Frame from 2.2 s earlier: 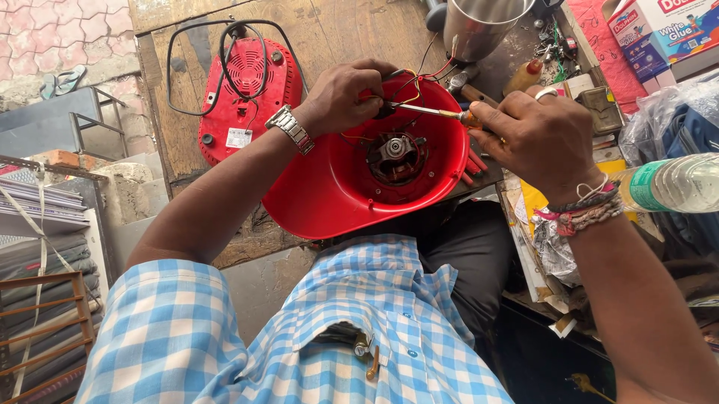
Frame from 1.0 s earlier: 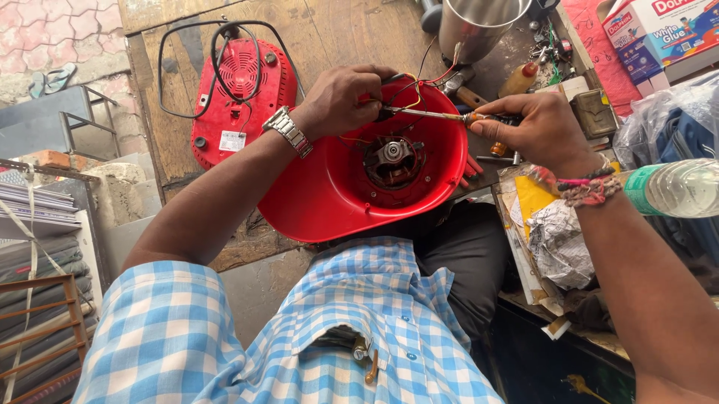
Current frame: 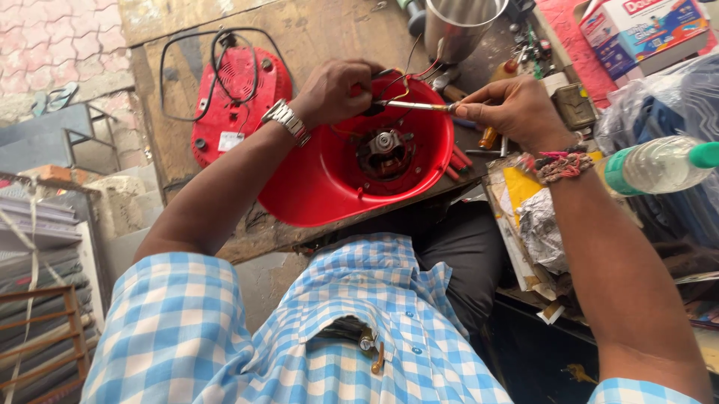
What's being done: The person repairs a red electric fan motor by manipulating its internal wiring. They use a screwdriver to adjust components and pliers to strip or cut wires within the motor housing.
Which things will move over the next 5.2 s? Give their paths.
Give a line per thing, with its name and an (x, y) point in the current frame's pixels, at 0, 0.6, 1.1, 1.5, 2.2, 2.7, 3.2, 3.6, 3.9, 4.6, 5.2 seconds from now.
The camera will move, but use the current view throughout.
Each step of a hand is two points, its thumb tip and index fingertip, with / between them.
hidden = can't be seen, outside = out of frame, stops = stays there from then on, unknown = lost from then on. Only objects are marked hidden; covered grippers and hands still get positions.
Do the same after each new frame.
black and amber handled screwdriver: (447, 108) (445, 109) (448, 107) (451, 105) (458, 227) (459, 223) (456, 223) (469, 156) (447, 114) stops
left hand: (366, 93)/(360, 93) (366, 92)/(362, 89) (367, 93)/(359, 91) (368, 100)/(368, 90) (372, 110)/(365, 101) (366, 99)/(365, 97) stops
right hand: (462, 111)/(464, 104) (456, 126)/(462, 102) (467, 108)/(466, 110) (469, 119)/(465, 118) (457, 243)/(455, 239) (459, 237)/(456, 233) (456, 236)/(454, 232) (485, 178)/(498, 163) (460, 127)/(469, 113) (459, 132)/(467, 108) (458, 133)/(463, 109)

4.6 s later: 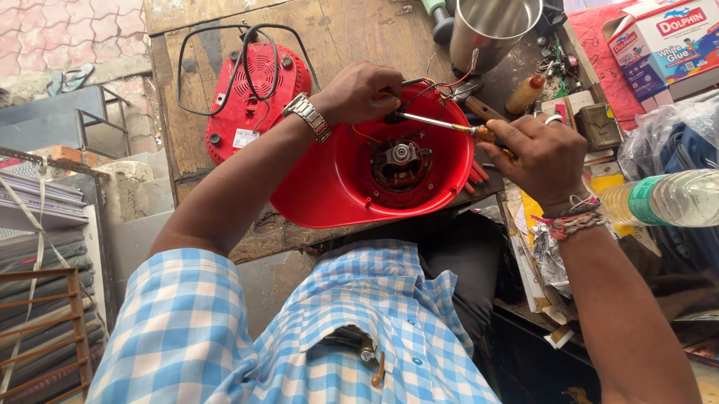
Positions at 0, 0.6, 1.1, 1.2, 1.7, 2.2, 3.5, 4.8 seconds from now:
black and amber handled screwdriver: (470, 129) (468, 130) (469, 131) (467, 127) (468, 125) (470, 125) (475, 145) (469, 132)
left hand: (395, 101)/(392, 97) (391, 100)/(388, 97) (389, 104)/(385, 100) (389, 104)/(386, 100) (391, 102)/(392, 98) (391, 104)/(387, 98) (394, 114)/(391, 113) (396, 121)/(391, 114)
right hand: (482, 145)/(492, 122) (480, 147)/(489, 123) (478, 147)/(489, 123) (477, 145)/(488, 121) (480, 142)/(490, 120) (492, 136)/(488, 139) (487, 162)/(498, 140) (488, 149)/(490, 125)

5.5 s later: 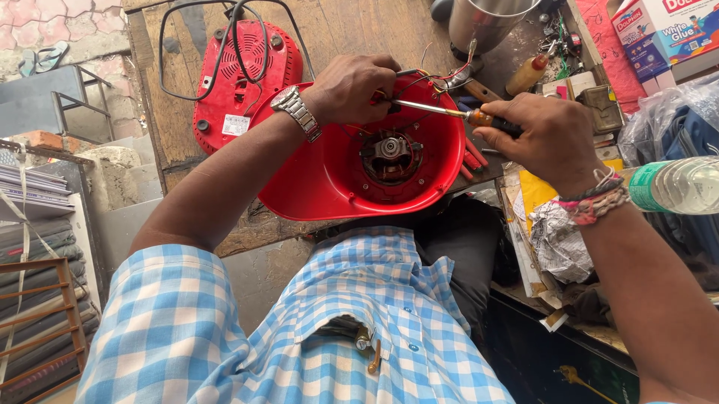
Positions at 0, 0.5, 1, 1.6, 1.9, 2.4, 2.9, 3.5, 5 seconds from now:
black and amber handled screwdriver: (464, 114) (466, 115) (466, 114) (467, 113) (462, 110) (463, 111) (465, 112) (460, 114) (481, 196)
left hand: (387, 107)/(382, 99) (389, 106)/(384, 99) (398, 102)/(387, 93) (398, 101)/(391, 89) (384, 96)/(381, 90) (384, 91)/(381, 88) (383, 92)/(380, 90) (383, 88)/(388, 83) (387, 97)/(379, 90)
right hand: (476, 136)/(483, 109) (484, 129)/(484, 111) (476, 128)/(488, 120) (472, 130)/(492, 130) (469, 125)/(487, 111) (478, 116)/(476, 128) (479, 119)/(479, 124) (475, 117)/(470, 129) (476, 206)/(486, 203)

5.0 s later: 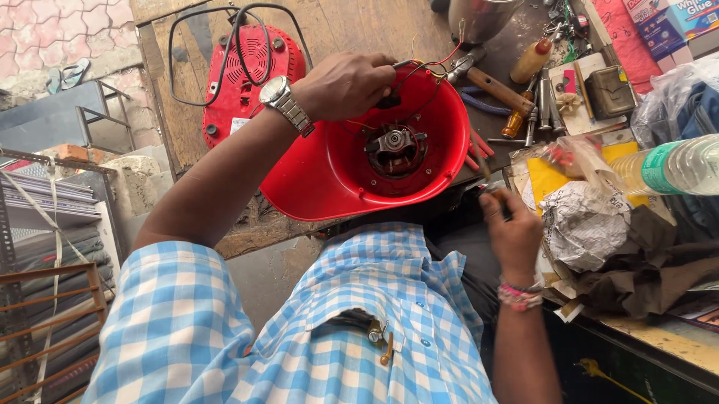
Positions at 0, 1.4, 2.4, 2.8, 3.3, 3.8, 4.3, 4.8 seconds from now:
red motor housing: (370, 145) (395, 143) (395, 140) (390, 138) (360, 133) (364, 131) stops
black and amber handled screwdriver: (486, 185) hidden hidden hidden hidden (456, 164) stops
red-handled pliers: (476, 151) hidden hidden (497, 106) (485, 111) (476, 90) (449, 78) (440, 75)
left hand: (387, 89)/(379, 83) (369, 84)/(361, 83) (365, 73)/(359, 81) (369, 70)/(358, 83) (401, 57)/(382, 67) (384, 80)/(378, 67) (381, 72)/(372, 69) (381, 70)/(375, 69)
right hand: (481, 195)/(492, 192) (474, 146)/(480, 134) (467, 137)/(474, 124) (459, 137)/(461, 120) (495, 131)/(491, 134) (493, 122)/(502, 106) (453, 105)/(475, 80) (465, 88)/(469, 81)

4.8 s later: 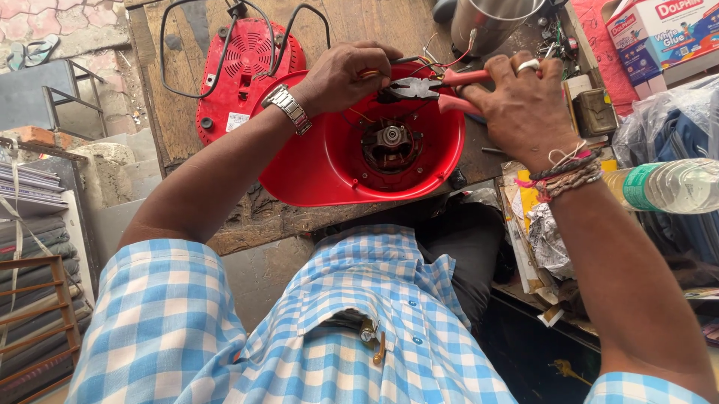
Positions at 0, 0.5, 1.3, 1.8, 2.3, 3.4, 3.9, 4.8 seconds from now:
red-handled pliers: (447, 90) (445, 92) (444, 103) (442, 95) (443, 83) (448, 71) (446, 82) (467, 108)
left hand: (388, 81)/(381, 79) (388, 81)/(382, 74) (388, 73)/(384, 64) (388, 76)/(385, 66) (386, 94)/(386, 70) (381, 99)/(392, 61) (382, 81)/(385, 64) (386, 78)/(380, 74)
right hand: (471, 104)/(474, 98) (470, 119)/(486, 108) (451, 120)/(478, 114) (478, 102)/(485, 102) (478, 94)/(495, 93) (471, 93)/(498, 92) (482, 97)/(478, 89) (501, 139)/(484, 113)

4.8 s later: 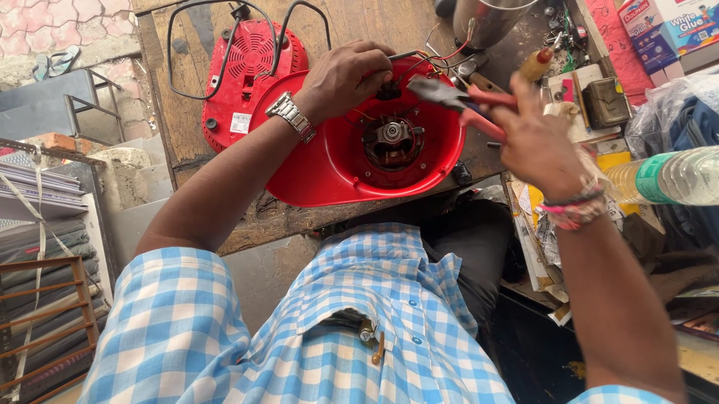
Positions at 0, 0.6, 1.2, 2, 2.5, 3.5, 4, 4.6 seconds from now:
black and amber handled screwdriver: (461, 174) (461, 174) (465, 149) (472, 103) (465, 104) (467, 102) (481, 102) (474, 73)
red-handled pliers: (466, 103) (484, 148) (485, 142) stops
left hand: (388, 76)/(381, 73) (390, 69)/(378, 72) (390, 71)/(381, 70) (387, 82)/(378, 79) (387, 85)/(380, 80) (385, 70)/(380, 63) (388, 92)/(380, 82) (388, 93)/(379, 83)
right hand: (506, 134)/(488, 108) (492, 182)/(490, 157) (445, 166)/(454, 154) (483, 124)/(493, 97) (479, 125)/(485, 101) (475, 113)/(482, 121) (487, 122)/(502, 96) (509, 74)/(496, 69)

